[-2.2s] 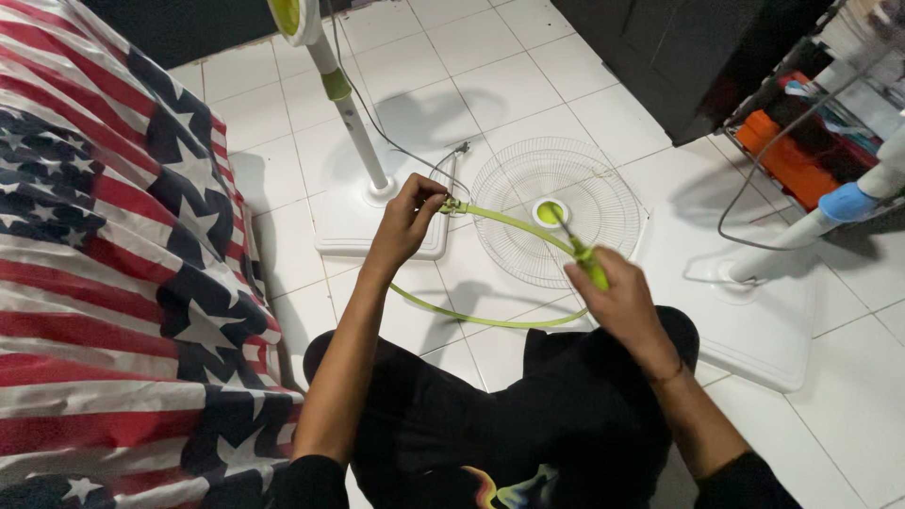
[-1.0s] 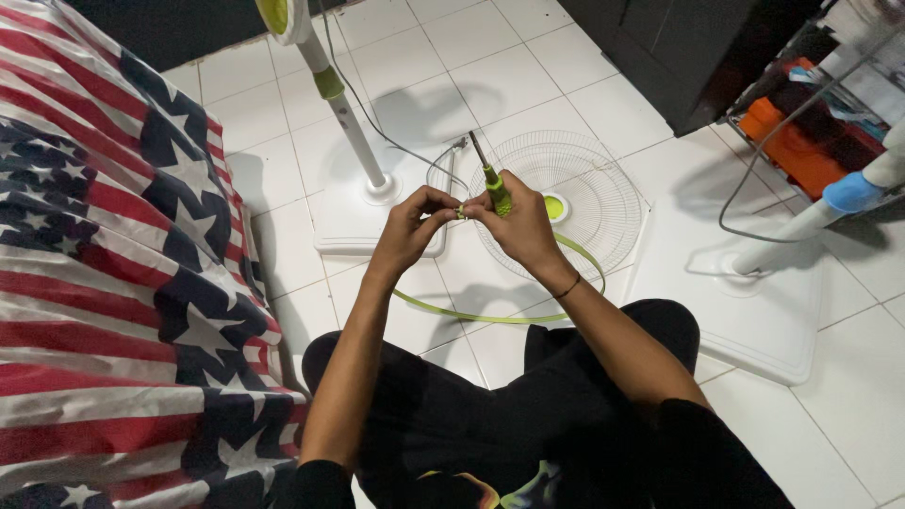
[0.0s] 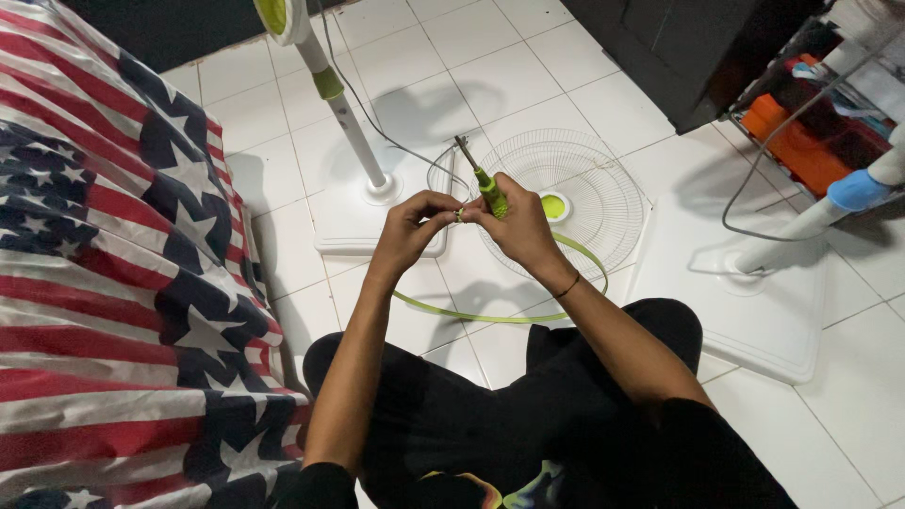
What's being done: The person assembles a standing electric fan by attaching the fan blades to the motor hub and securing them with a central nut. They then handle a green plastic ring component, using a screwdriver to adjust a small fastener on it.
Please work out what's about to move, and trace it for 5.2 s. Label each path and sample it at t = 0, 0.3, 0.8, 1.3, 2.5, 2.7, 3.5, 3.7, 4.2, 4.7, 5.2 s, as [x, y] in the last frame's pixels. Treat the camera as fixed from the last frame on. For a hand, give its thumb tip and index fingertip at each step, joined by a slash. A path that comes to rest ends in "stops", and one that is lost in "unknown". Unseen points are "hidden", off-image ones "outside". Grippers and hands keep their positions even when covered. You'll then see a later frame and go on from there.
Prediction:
green-handled screwdriver: [486, 185] [486, 184] [519, 209] [523, 212] [521, 213] stops
right hand: [463, 213]/[489, 209] [462, 214]/[487, 205] [533, 213]/[545, 203] [537, 223]/[537, 210] [536, 223]/[533, 212] [533, 223]/[532, 212] [533, 224]/[533, 210] [533, 226]/[532, 211] [533, 233]/[532, 213] [530, 230]/[537, 226] [532, 225]/[532, 230]

